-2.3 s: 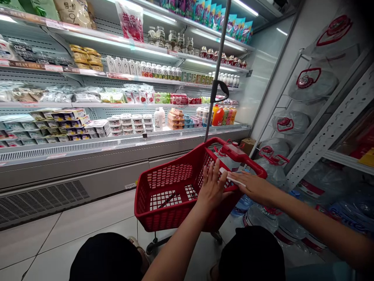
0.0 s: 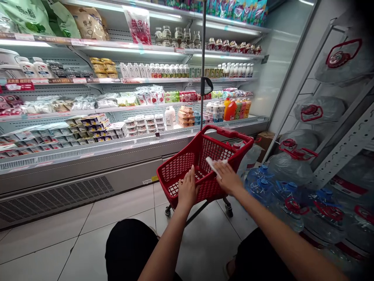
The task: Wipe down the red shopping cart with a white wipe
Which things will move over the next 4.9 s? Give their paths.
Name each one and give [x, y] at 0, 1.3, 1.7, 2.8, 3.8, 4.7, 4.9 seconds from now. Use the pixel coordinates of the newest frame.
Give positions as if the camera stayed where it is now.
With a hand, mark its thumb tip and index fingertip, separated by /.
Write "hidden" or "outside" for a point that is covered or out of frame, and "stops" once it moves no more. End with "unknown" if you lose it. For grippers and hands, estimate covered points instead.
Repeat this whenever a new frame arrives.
white wipe: [214, 165] [210, 175] [203, 190] [221, 180] [214, 187] [223, 185] [236, 176]
left hand: [196, 184]/[194, 166] [194, 199]/[190, 174] [199, 193]/[197, 173] [194, 193]/[196, 172] [210, 195]/[209, 176] [203, 193]/[203, 170] [200, 187]/[203, 166]
right hand: [217, 177]/[211, 164] [217, 184]/[208, 171] [205, 203]/[198, 187] [227, 190]/[219, 179] [214, 195]/[211, 181] [229, 192]/[223, 180] [237, 184]/[234, 173]

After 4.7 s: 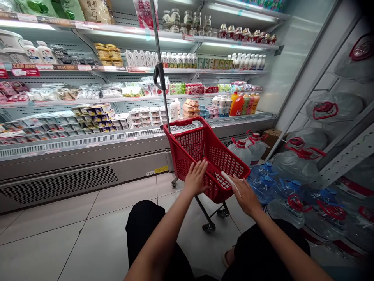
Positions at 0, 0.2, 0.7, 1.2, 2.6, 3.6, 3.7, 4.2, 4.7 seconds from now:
red shopping cart: [203, 160] [206, 159] [204, 161] [199, 165] [192, 164] [197, 164] [198, 165] stops
white wipe: [228, 180] [242, 171] [225, 172] [214, 166] [225, 165] hidden hidden [217, 166] [207, 163]
left hand: [208, 186]/[209, 164] [204, 180]/[209, 160] [208, 184]/[213, 167] [204, 180]/[206, 162] [181, 170]/[182, 161] [187, 168]/[183, 148] [188, 168]/[184, 148] [194, 165]/[190, 152] [199, 168]/[196, 151]
right hand: [234, 187]/[228, 175] [242, 179]/[239, 168] [229, 183]/[227, 169] [216, 177]/[216, 164] [225, 174]/[225, 162] [180, 173]/[177, 158] [172, 172]/[168, 158] [220, 173]/[218, 160] [215, 172]/[209, 162]

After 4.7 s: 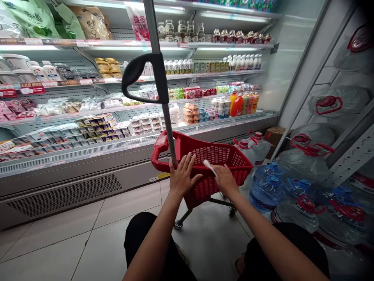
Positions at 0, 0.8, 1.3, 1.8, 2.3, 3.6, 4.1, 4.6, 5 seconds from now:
red shopping cart: [202, 168] [195, 166] [201, 165] [209, 166] [214, 167] [210, 166] [207, 170] [206, 172] [208, 173]
white wipe: [209, 167] [221, 173] [209, 175] [238, 197] [227, 200] [223, 203] [215, 204] [214, 192] [225, 185]
left hand: [201, 173]/[197, 156] [200, 177]/[198, 163] [209, 177]/[205, 165] [210, 174]/[202, 164] [214, 183]/[211, 171] [222, 192]/[214, 173] [204, 191]/[200, 173] [206, 196]/[203, 178] [203, 195]/[202, 179]
right hand: [217, 176]/[211, 166] [227, 182]/[221, 172] [216, 188]/[210, 172] [247, 213]/[238, 193] [238, 217]/[225, 197] [225, 219]/[214, 201] [225, 218]/[214, 204] [231, 195]/[215, 190] [221, 204]/[206, 191]

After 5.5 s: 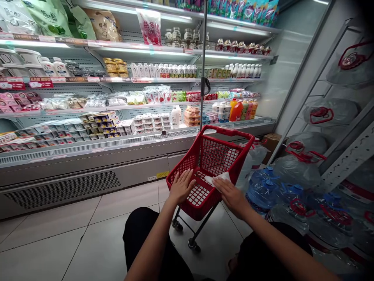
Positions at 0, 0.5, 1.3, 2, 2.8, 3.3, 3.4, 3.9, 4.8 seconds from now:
red shopping cart: [209, 171] [209, 168] [213, 166] [216, 167] stops
white wipe: [219, 179] [220, 177] [228, 168] [250, 161] [236, 168] [243, 164] [231, 170] stops
left hand: [197, 182]/[195, 170] [208, 190]/[199, 172] [212, 187]/[203, 168] [211, 185]/[205, 169] [229, 189]/[224, 171] [228, 189]/[225, 171] [227, 189]/[224, 171] [226, 189]/[222, 169] [203, 190]/[200, 173]
right hand: [223, 195]/[210, 182] [225, 188]/[212, 179] [235, 177]/[224, 165] [253, 175]/[245, 161] [243, 180]/[233, 167] [247, 179]/[239, 164] [239, 184]/[228, 169] [230, 183]/[221, 169] [233, 185]/[225, 172]

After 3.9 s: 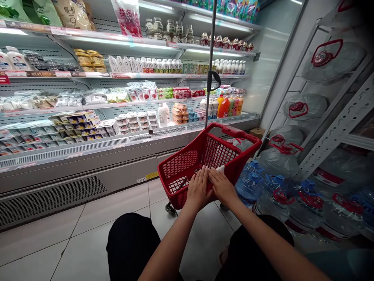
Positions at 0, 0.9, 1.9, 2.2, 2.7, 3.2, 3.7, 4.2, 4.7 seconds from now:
red shopping cart: [205, 165] [204, 164] [201, 160] [196, 159] [196, 160] [196, 161] [195, 160] stops
white wipe: [218, 170] [216, 169] [189, 178] [187, 180] [197, 167] [193, 169] [194, 167] [198, 166] [201, 172]
left hand: [213, 188]/[208, 168] [191, 191]/[187, 174] [183, 192]/[180, 174] [183, 192]/[180, 174] [184, 194]/[182, 176] [182, 192]/[180, 177] [183, 190]/[180, 179] [180, 192]/[181, 180] [182, 190]/[183, 177]
right hand: [217, 182]/[208, 168] [220, 183]/[211, 171] [195, 192]/[186, 179] [193, 193]/[179, 183] [201, 174]/[193, 165] [199, 179]/[190, 169] [195, 173]/[189, 166] [201, 172]/[196, 165] [206, 179]/[199, 170]

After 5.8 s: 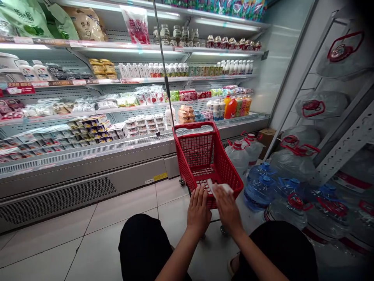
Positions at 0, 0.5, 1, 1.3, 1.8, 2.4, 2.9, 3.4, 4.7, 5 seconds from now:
red shopping cart: [205, 164] [204, 163] [204, 162] [203, 163] [204, 163] [203, 162] [201, 160] [196, 165] [192, 170] [192, 170]
white wipe: [220, 188] [233, 182] [224, 190] [225, 191] [231, 194] [231, 190] [226, 188] [236, 185] [216, 176] [216, 172]
left hand: [203, 208]/[208, 189] [206, 207]/[211, 188] [207, 207]/[213, 189] [206, 208]/[213, 190] [206, 207]/[214, 190] [211, 196]/[208, 173] [221, 190]/[215, 172] [209, 183]/[205, 167] [185, 174]/[182, 162] [182, 172]/[177, 173]
right hand: [220, 201]/[216, 187] [230, 195]/[228, 181] [238, 196]/[222, 187] [236, 192]/[222, 184] [237, 199]/[227, 187] [235, 198]/[229, 185] [226, 196]/[227, 181] [235, 191]/[237, 178] [216, 183]/[214, 168] [214, 179]/[215, 165]

